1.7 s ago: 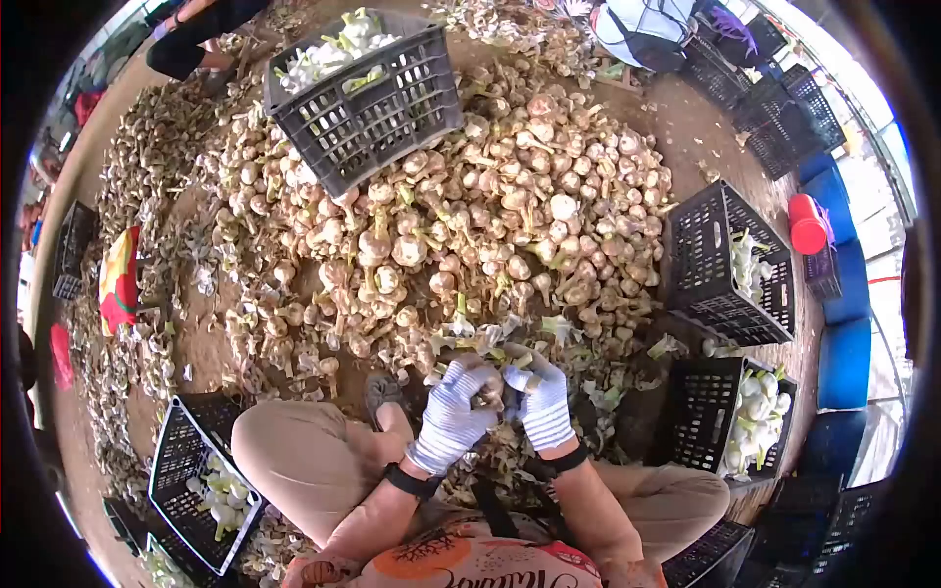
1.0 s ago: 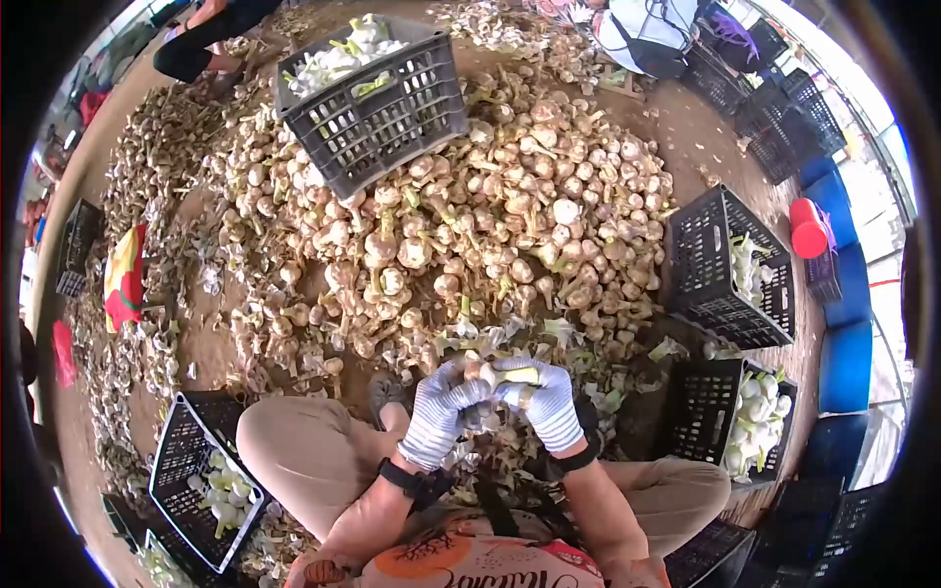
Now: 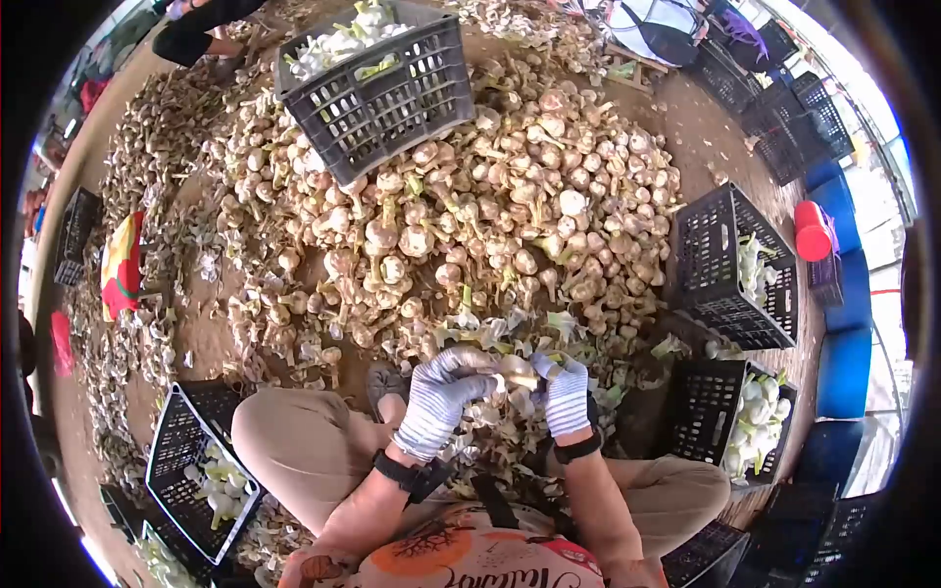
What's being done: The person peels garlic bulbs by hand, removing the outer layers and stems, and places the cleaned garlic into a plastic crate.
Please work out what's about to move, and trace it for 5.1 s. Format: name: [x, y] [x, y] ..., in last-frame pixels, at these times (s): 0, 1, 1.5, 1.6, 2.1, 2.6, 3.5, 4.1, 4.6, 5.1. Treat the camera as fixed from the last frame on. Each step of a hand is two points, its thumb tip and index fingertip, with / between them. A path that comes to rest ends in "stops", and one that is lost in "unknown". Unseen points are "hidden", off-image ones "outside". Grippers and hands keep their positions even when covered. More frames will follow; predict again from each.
garlic bulb with green stem: [512, 372] [467, 394] [475, 395] [480, 399] hidden hidden hidden [484, 418] [482, 422] [496, 429]
garlic bulb with short stem: hidden [550, 283] [477, 346] [479, 351] [505, 385] [500, 379] [509, 373] [497, 367] [505, 388] [526, 376]
left hand: [481, 381]/[483, 361] [479, 376]/[487, 375] [491, 360]/[463, 336] [498, 366]/[475, 343] [496, 394]/[509, 364] [500, 398]/[497, 362] [488, 394]/[508, 367] [505, 389]/[494, 353] [498, 392]/[508, 377] [513, 379]/[510, 364]
right hand: [536, 358]/[535, 361] [544, 289]/[556, 278] [503, 346]/[485, 315] [508, 346]/[499, 312] [521, 362]/[512, 353] [527, 370]/[518, 364] [524, 372]/[515, 360] [528, 385]/[531, 345] [532, 385]/[519, 371] [546, 370]/[535, 368]

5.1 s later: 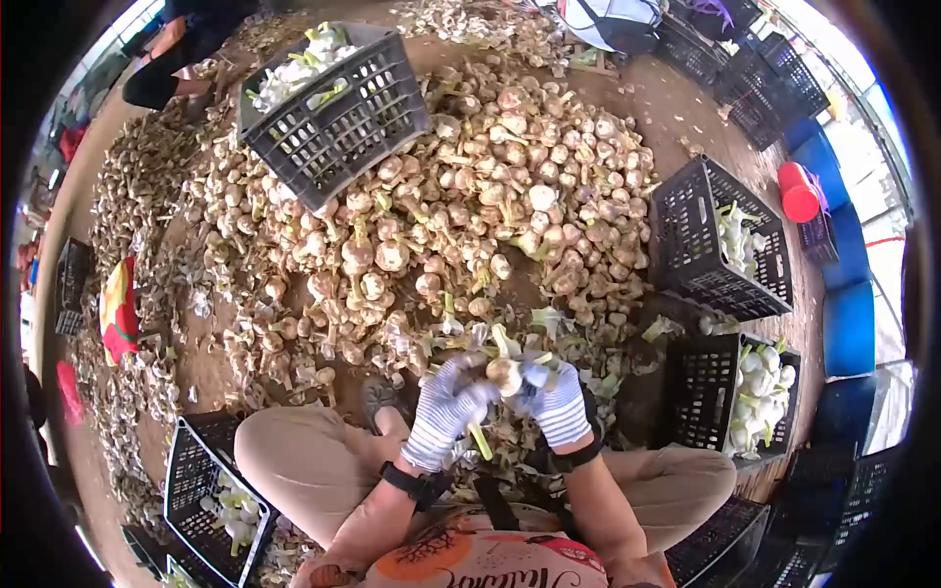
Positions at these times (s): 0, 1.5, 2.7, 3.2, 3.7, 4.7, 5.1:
garlic bulb with green stem: [476, 431] [476, 409] hidden [476, 400] [524, 387] hidden hidden
garlic bulb with short stem: [503, 376] [502, 372] [543, 357] [530, 371] [521, 352] hidden hidden
garlic bulb with long green stem: [479, 307] [479, 307] [479, 307] [479, 307] [475, 314] [466, 329] [458, 364]
left hand: [487, 380]/[485, 366] [490, 377]/[494, 371] [486, 376]/[480, 371] [476, 371]/[480, 367] [473, 359]/[486, 358] [445, 368]/[436, 348] [472, 380]/[450, 344]
right hand: [524, 367]/[513, 367] [513, 389]/[511, 372] [566, 348]/[555, 347] [545, 364]/[530, 359] [549, 371]/[544, 358] [478, 316]/[475, 322] [477, 361]/[482, 357]

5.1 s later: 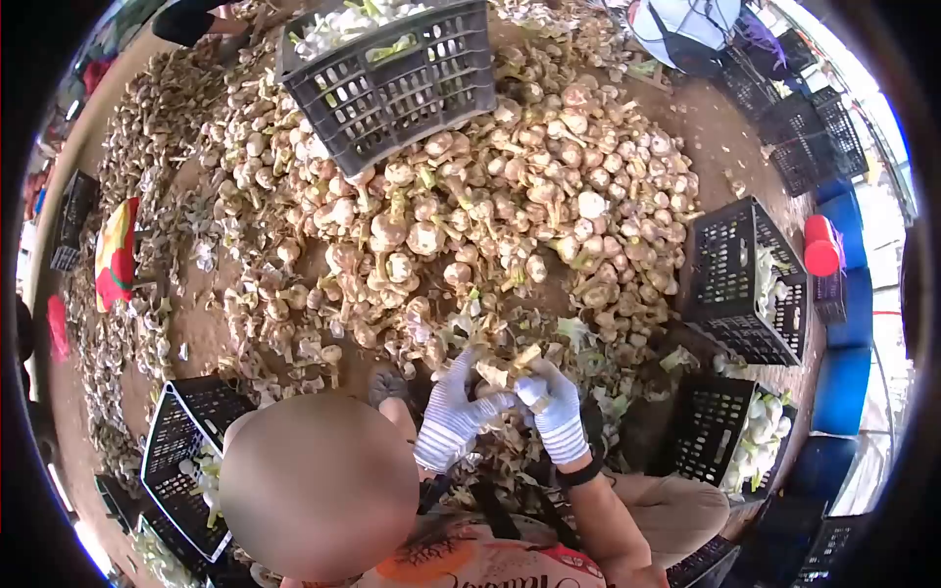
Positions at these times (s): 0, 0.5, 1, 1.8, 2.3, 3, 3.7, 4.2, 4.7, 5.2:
garlic bulb with long green stem: [496, 376] [519, 407] [534, 406] [527, 414] [526, 411] [522, 405] [528, 460] [526, 402] [522, 390] [554, 415]
left hand: [510, 397]/[487, 352] [527, 421]/[511, 368] [515, 423]/[531, 385] [508, 410]/[492, 357] [524, 419]/[518, 366] [529, 410]/[514, 381] [494, 456]/[525, 433] [517, 406]/[517, 373] [505, 399]/[503, 357] [530, 405]/[526, 381]
right hand: [516, 377]/[519, 371] [534, 394]/[526, 388] [539, 385]/[524, 383] [533, 420]/[531, 388] [540, 406]/[529, 397] [537, 406]/[530, 394] [544, 435]/[535, 424] [538, 390]/[529, 387] [532, 398]/[530, 392] [563, 393]/[559, 378]

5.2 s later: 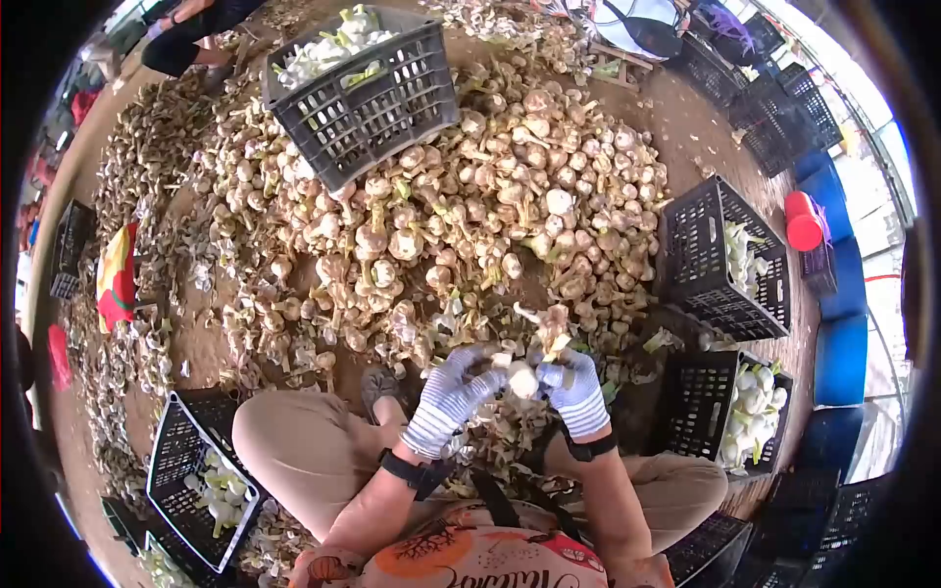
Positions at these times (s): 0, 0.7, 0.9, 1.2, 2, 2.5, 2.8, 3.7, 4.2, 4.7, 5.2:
garlic bulb with long green stem: [522, 381] [532, 355] [518, 358] [509, 357] [518, 358] [519, 363] [515, 369] [521, 366] [516, 375] [526, 371] [526, 385]
left hand: [503, 377]/[499, 358] [487, 397]/[475, 396] [496, 379]/[497, 375] [495, 374]/[501, 378] [506, 374]/[502, 366] [505, 377]/[503, 382] [502, 378]/[496, 378] [494, 371]/[501, 372] [495, 375]/[501, 375] [508, 384]/[506, 380] [494, 393]/[498, 394]
right hand: [537, 369]/[533, 356] [550, 347]/[546, 343] [538, 353]/[538, 346] [525, 365]/[529, 360] [545, 355]/[538, 357] [543, 365]/[534, 368] [534, 374]/[533, 369] [542, 370]/[542, 370] [537, 376]/[540, 374] [556, 375]/[550, 372] [554, 391]/[547, 390]

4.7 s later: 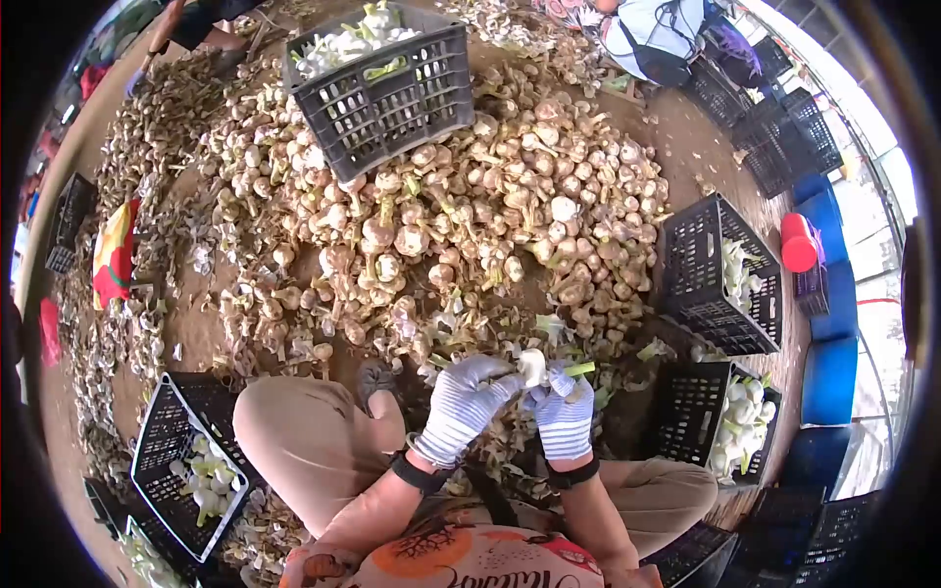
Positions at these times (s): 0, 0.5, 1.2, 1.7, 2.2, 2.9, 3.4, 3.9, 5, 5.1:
garlic bulb with long green stem: [531, 367] [531, 381] [481, 408] [487, 445] [497, 436] [504, 433] [502, 411] [492, 406] [484, 393] [483, 394]
left hand: [514, 379]/[511, 375] [498, 387]/[502, 389] [485, 438]/[488, 377] [485, 456]/[500, 436] [492, 437]/[505, 408] [496, 453]/[511, 406] [489, 428]/[499, 383] [476, 413]/[490, 378] [462, 401]/[476, 363] [462, 403]/[478, 365]
right hand: [559, 373]/[553, 370] [558, 388]/[551, 387] [524, 430]/[527, 420] [518, 454]/[515, 443] [521, 444]/[522, 432] [508, 441]/[515, 422] [528, 393]/[522, 394] [511, 403]/[495, 392] [507, 411]/[513, 386] [502, 409]/[504, 386]

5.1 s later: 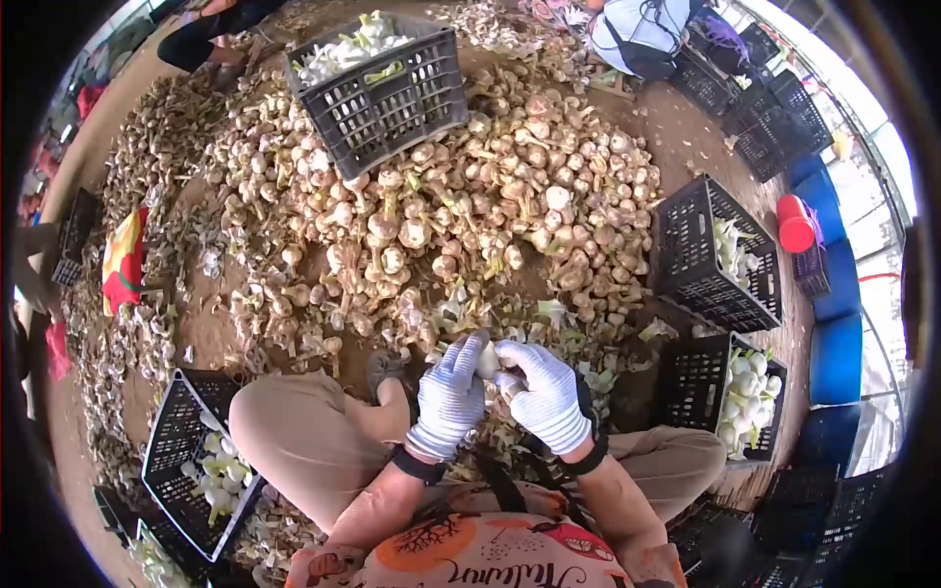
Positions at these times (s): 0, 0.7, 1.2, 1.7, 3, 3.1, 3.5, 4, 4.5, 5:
garlic bulb with long green stem: [487, 360] [490, 364] [488, 365] [486, 358] [506, 350] [509, 347] [490, 342] [464, 336] hidden hidden
garlic bulb with dry brown stem: hidden hidden hidden hidden [543, 285] [521, 297] [511, 333] [528, 338] [517, 338] [520, 329]
left hand: [468, 373]/[481, 334] [494, 385]/[490, 343] [474, 379]/[485, 336] [484, 383]/[494, 334] [518, 318]/[514, 317] [520, 310]/[515, 306] [507, 343]/[509, 311] [505, 353]/[524, 334] [520, 357]/[508, 326] [512, 346]/[509, 313]
right hand: [505, 373]/[505, 348] [540, 358]/[533, 343] [513, 373]/[511, 368] [538, 352]/[534, 335] [549, 298]/[558, 283] [530, 311]/[540, 291] [525, 312]/[520, 310] [531, 326]/[523, 321] [540, 344]/[530, 323] [560, 344]/[558, 310]

